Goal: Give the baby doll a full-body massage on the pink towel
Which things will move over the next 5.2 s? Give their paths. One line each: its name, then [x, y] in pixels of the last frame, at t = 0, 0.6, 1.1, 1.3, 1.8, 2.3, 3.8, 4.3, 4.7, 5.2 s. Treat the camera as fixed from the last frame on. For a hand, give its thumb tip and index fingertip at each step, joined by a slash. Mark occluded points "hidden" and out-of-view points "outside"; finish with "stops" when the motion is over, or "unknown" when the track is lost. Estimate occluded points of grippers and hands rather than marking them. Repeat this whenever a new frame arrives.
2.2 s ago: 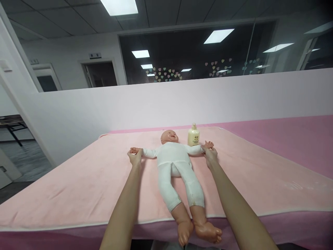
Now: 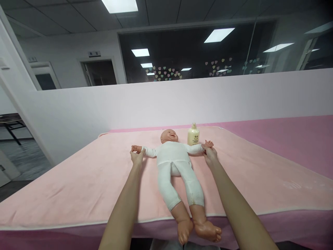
right hand: [201, 144]/[205, 144] [201, 145]/[205, 144] [203, 145]/[207, 144] [206, 146]/[210, 146] [210, 149]/[217, 145] [188, 152]/[184, 150] stops

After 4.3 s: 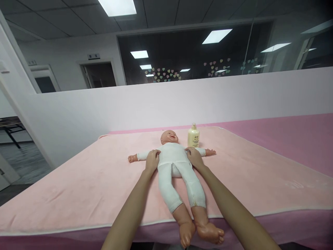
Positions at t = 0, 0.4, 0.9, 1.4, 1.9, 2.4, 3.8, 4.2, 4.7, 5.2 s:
left hand: [157, 155]/[161, 153] [157, 155]/[161, 153] [157, 155]/[161, 154] [157, 155]/[161, 153] [157, 155]/[161, 153] [157, 155]/[161, 153] [157, 156]/[161, 153] [157, 155]/[161, 153] [157, 156]/[161, 153] [136, 153]/[137, 151]

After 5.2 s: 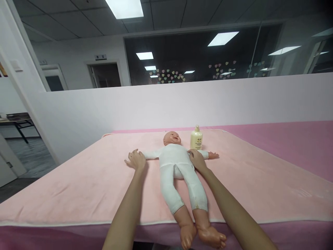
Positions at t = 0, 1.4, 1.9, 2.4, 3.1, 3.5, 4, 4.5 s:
left hand: [139, 152]/[139, 150] [137, 154]/[137, 150] [161, 153]/[164, 152] stops

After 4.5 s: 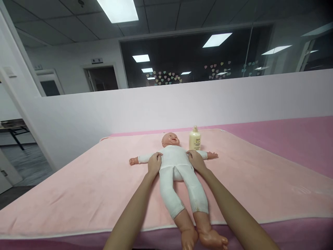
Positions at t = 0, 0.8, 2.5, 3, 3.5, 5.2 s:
left hand: [159, 156]/[163, 155] [159, 156]/[163, 155] [152, 155]/[154, 156] [139, 151]/[130, 142] [172, 215]/[179, 201] [167, 177]/[166, 173]

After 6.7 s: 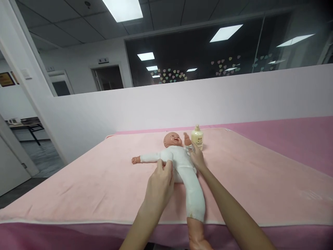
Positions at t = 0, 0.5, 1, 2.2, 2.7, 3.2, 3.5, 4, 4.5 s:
left hand: [168, 175]/[172, 174] [167, 168]/[168, 166] unknown
right hand: [191, 149]/[190, 142] [189, 149]/[189, 142] [198, 147]/[199, 145] [191, 147]/[191, 143] [185, 151]/[183, 144] [197, 147]/[197, 146] [185, 151]/[183, 145] [199, 148]/[199, 147] [197, 149]/[198, 145]

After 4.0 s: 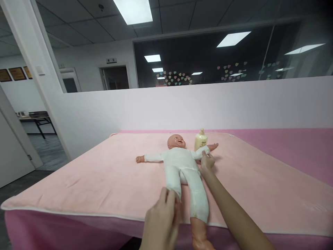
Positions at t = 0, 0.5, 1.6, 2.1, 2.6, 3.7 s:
left hand: [172, 207]/[177, 206] [170, 201]/[175, 198] [180, 238]/[184, 204] unknown
right hand: [203, 152]/[203, 151] [201, 153]/[202, 149] [202, 157]/[204, 153] [210, 228]/[212, 215] [213, 211]/[224, 196] [198, 186]/[204, 189]

